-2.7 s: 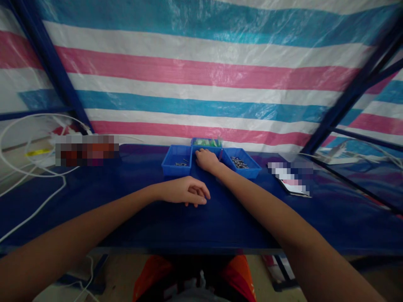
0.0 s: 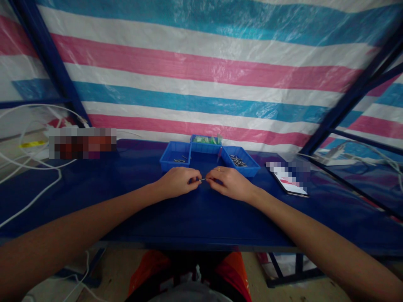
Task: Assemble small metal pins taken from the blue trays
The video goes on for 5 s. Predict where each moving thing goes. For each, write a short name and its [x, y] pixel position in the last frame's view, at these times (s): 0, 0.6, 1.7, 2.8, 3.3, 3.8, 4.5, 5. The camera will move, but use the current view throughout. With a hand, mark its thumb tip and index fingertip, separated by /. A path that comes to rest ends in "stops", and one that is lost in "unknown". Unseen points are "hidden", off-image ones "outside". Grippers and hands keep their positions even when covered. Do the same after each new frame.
left hand: [199, 183]/[199, 183] [203, 185]/[203, 184] [199, 176]/[201, 175] [198, 191]/[198, 189] [195, 178]/[194, 176] [198, 185]/[196, 185] [200, 182]/[197, 184] [200, 182]/[196, 185]
right hand: [208, 181]/[206, 183] [208, 185]/[208, 189] [211, 180]/[209, 181] [191, 160]/[192, 159] [208, 177]/[201, 175] [208, 183]/[201, 181] [207, 182]/[204, 182] [207, 185]/[204, 178]

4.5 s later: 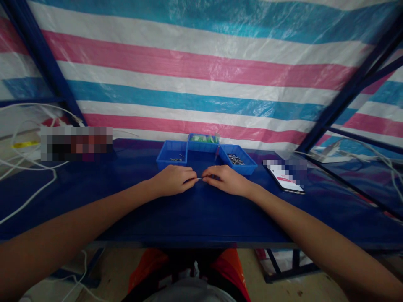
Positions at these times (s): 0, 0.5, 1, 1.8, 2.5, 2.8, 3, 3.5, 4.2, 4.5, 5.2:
blue plastic tray: [173, 155] [173, 155] [173, 155] [173, 155] [173, 155] [173, 155] [173, 155] [173, 155] [173, 155] [172, 157] [190, 155]
small metal pin: [200, 179] [201, 178] [200, 179] [201, 181] [203, 181] [201, 176] [200, 176] [201, 176] [178, 150] hidden hidden
pile of silver metal pins: [176, 159] [176, 159] [176, 159] [176, 159] [176, 159] [176, 159] [176, 159] [176, 159] [176, 159] [176, 160] [190, 165]
left hand: [197, 181]/[194, 183] [197, 181]/[193, 184] [196, 182]/[193, 185] [198, 182]/[194, 182] [201, 185]/[196, 185] [196, 178]/[194, 179] [195, 178]/[193, 179] [197, 179]/[196, 180] [175, 153]/[171, 154] [167, 149]/[161, 149] [178, 153]/[176, 155]

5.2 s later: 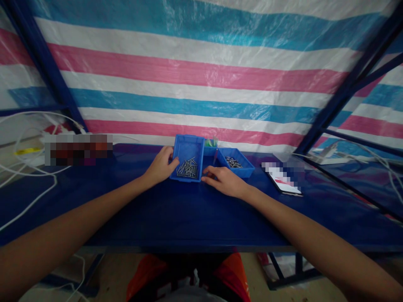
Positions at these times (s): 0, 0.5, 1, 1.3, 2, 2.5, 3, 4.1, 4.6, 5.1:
blue plastic tray: [187, 159] [191, 158] [195, 158] [193, 164] [187, 164] [188, 163] [186, 163] stops
blue plastic tray of dark metal parts: [235, 163] [235, 163] [235, 163] [235, 163] [235, 163] [235, 163] [235, 163] [226, 168] stops
pile of silver metal pins: [187, 169] [189, 169] [192, 170] [193, 171] hidden hidden hidden [187, 166] [190, 171] [193, 175]
left hand: [176, 157]/[175, 159] [183, 158]/[181, 157] [181, 152]/[181, 151] [181, 152]/[183, 151] [183, 151]/[195, 158] [184, 153]/[190, 156] [183, 152]/[188, 155] [177, 149]/[189, 156] [182, 147]/[187, 154] [185, 147]/[188, 156]
right hand: [202, 179]/[203, 178] [204, 177]/[206, 180] [208, 175]/[207, 171] [209, 175]/[207, 174] [205, 179]/[203, 178] [205, 177]/[201, 168] [207, 181]/[200, 177] [232, 162]/[230, 161] [232, 161]/[231, 156] [234, 161]/[233, 156]

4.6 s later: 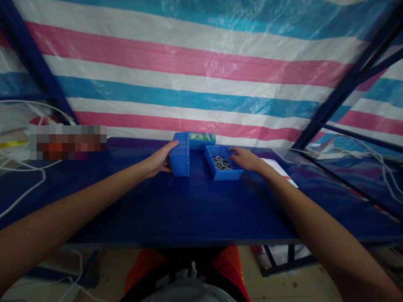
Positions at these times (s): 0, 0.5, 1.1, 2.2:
blue plastic tray: [180, 155] [182, 156] [180, 154] [174, 149]
left hand: [179, 141]/[184, 149] [182, 141]/[186, 151] [184, 138]/[187, 150] [172, 133]/[180, 143]

